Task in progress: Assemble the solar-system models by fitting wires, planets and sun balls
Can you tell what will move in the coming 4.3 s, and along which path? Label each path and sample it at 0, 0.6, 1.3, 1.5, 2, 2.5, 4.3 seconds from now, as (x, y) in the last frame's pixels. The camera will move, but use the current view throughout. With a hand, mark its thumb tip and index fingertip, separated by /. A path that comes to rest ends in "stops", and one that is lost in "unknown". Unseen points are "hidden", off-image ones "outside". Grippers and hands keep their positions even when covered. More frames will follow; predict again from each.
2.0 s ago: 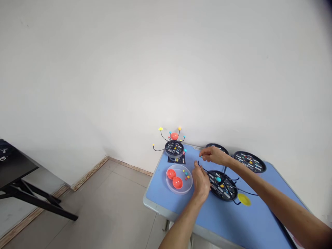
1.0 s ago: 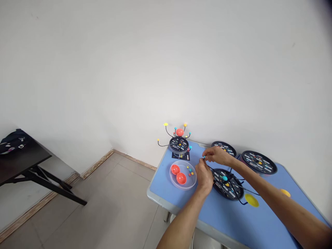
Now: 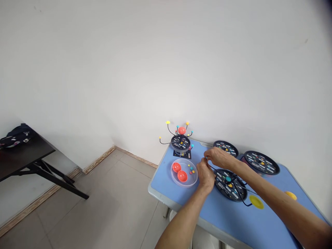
right hand: (205, 158)/(208, 160) (206, 159)/(207, 161) (202, 159)/(206, 160) (204, 157)/(208, 161) (211, 157)/(209, 162) (207, 158)/(209, 162) (217, 158)/(209, 160)

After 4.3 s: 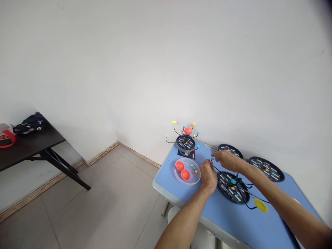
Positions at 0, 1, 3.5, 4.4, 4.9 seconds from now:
black solar-system model base with wire arms: (233, 187) (235, 187) (229, 190) (224, 185) (223, 184)
small blue planet ball: (213, 158) (223, 157) stops
right hand: (221, 160)/(213, 162) (191, 170)/(193, 169) unknown

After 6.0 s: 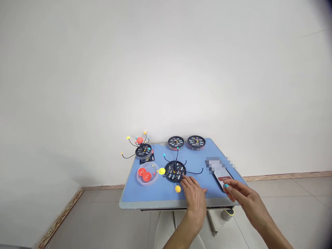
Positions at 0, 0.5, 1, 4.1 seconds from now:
teal planet ball: (226, 186) (212, 170) (202, 169) (201, 171)
small orange planet ball: (157, 171) hidden hidden (162, 190)
left hand: (202, 189)/(189, 176) (200, 178)/(197, 170) (201, 173)/(205, 175) (162, 189)/(165, 191)
right hand: (226, 185)/(224, 183) (211, 171)/(209, 170) (200, 169)/(199, 169) (210, 206)/(203, 197)

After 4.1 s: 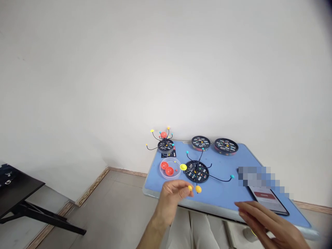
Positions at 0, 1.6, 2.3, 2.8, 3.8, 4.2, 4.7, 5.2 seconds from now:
small orange planet ball: (190, 187) (213, 160) (211, 164) (212, 165) (213, 166) (212, 165) (212, 167) hidden
left hand: (191, 186)/(193, 189) (213, 165)/(210, 163) (211, 163)/(218, 169) (212, 163)/(219, 169) (210, 164)/(219, 171) stops
right hand: (248, 219)/(238, 206) (212, 161)/(212, 163) (210, 163)/(211, 167) (214, 164)/(213, 172) (213, 164)/(214, 171) (213, 164)/(212, 169) (215, 165)/(215, 172) (219, 164)/(217, 172)

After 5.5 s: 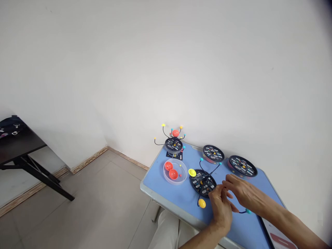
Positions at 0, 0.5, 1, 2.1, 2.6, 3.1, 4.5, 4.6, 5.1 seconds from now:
small red planet ball: (181, 175) (181, 175) (181, 175) hidden hidden (207, 231) hidden hidden (234, 205)
left hand: (226, 183)/(232, 195) (226, 183)/(232, 196) (225, 187)/(221, 182) (180, 173)/(182, 175) (179, 170)/(184, 173) (208, 228)/(205, 215) (180, 179)/(183, 179) (182, 186)/(184, 187) (191, 187)/(190, 189)
right hand: (232, 188)/(230, 196) (231, 187)/(230, 197) (232, 186)/(223, 181) unknown

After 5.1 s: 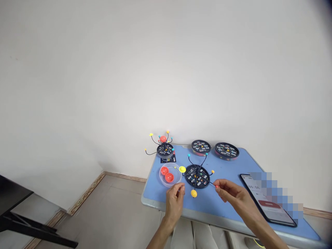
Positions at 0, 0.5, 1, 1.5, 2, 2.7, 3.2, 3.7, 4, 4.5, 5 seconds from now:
small red planet ball: (217, 187) (204, 172) (199, 169) (199, 168) (199, 171) (200, 173) (201, 174) hidden hidden hidden hidden
left hand: (184, 185)/(186, 187) (213, 199)/(205, 187) (203, 178)/(198, 173) (199, 177)/(202, 174) (200, 176)/(205, 176) (201, 176)/(205, 175) (200, 175)/(206, 176) (200, 175)/(207, 177) (201, 174)/(207, 177) (201, 174)/(207, 178) (202, 175)/(206, 175)
right hand: (215, 185)/(213, 188) (205, 175)/(205, 177) (202, 171)/(200, 174) (197, 169)/(199, 173) (200, 172)/(200, 174) (201, 173)/(201, 177) (203, 173)/(202, 178) unknown

